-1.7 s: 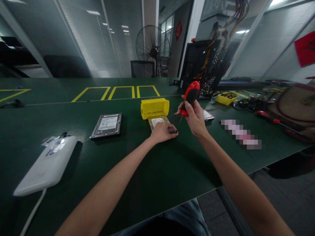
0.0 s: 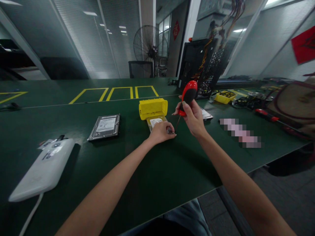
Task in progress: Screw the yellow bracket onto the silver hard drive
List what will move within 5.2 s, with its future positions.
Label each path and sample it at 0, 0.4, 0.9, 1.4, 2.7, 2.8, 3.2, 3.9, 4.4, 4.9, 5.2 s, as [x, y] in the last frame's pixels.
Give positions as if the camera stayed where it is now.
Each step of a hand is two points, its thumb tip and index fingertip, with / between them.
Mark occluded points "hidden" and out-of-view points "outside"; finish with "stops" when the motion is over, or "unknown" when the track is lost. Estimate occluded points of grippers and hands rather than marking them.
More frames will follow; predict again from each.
right hand: [183, 104]/[179, 98] [184, 104]/[179, 98] [182, 105]/[179, 100] [183, 105]/[179, 99] [183, 105]/[178, 99] [182, 105]/[177, 99] [182, 105]/[178, 100] [181, 106]/[177, 103] [180, 107]/[181, 103] [182, 105]/[181, 96] [184, 103]/[184, 91]

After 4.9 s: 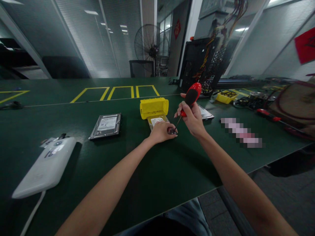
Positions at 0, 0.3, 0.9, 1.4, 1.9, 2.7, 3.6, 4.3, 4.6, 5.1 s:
right hand: [182, 104]/[181, 96] [185, 103]/[185, 90] [184, 103]/[183, 92] [183, 104]/[182, 92] [182, 104]/[182, 94] [181, 104]/[182, 92] [179, 106]/[181, 101] [181, 105]/[180, 97] [178, 107]/[183, 101] [180, 107]/[179, 99]

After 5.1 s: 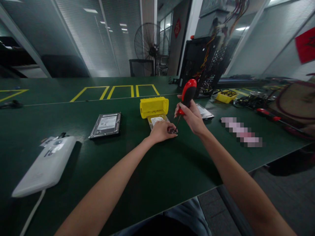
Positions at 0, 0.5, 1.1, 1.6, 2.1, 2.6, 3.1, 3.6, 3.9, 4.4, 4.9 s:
right hand: [181, 106]/[179, 98] [177, 108]/[182, 99] [180, 105]/[181, 100] [182, 104]/[178, 99] [176, 106]/[180, 101] [179, 106]/[177, 100] [176, 107]/[179, 102] [178, 106]/[177, 103] [176, 107]/[180, 102] [180, 104]/[176, 101] [173, 110]/[176, 103]

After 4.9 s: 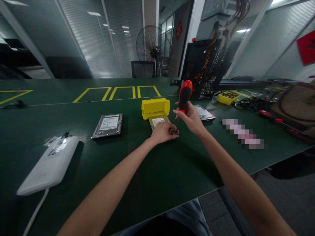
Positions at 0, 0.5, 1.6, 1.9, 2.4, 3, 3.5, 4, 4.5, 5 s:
right hand: [175, 112]/[177, 104] [178, 108]/[177, 113] [175, 109]/[178, 111] [177, 108]/[179, 111] [179, 107]/[176, 110] [180, 106]/[174, 109] [175, 110]/[177, 110] [187, 103]/[177, 108] [176, 109]/[176, 107] [177, 109]/[177, 105]

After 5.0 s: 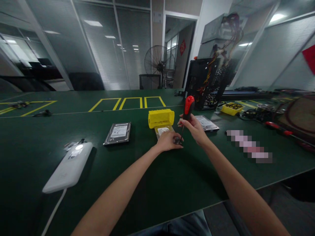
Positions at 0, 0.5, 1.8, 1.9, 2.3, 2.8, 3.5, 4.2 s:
right hand: [181, 120]/[181, 116] [182, 119]/[183, 116] [190, 114]/[186, 113] [187, 115]/[187, 114] [187, 116]/[185, 114] [182, 118]/[185, 117] [183, 118]/[187, 116] [186, 116]/[185, 113]

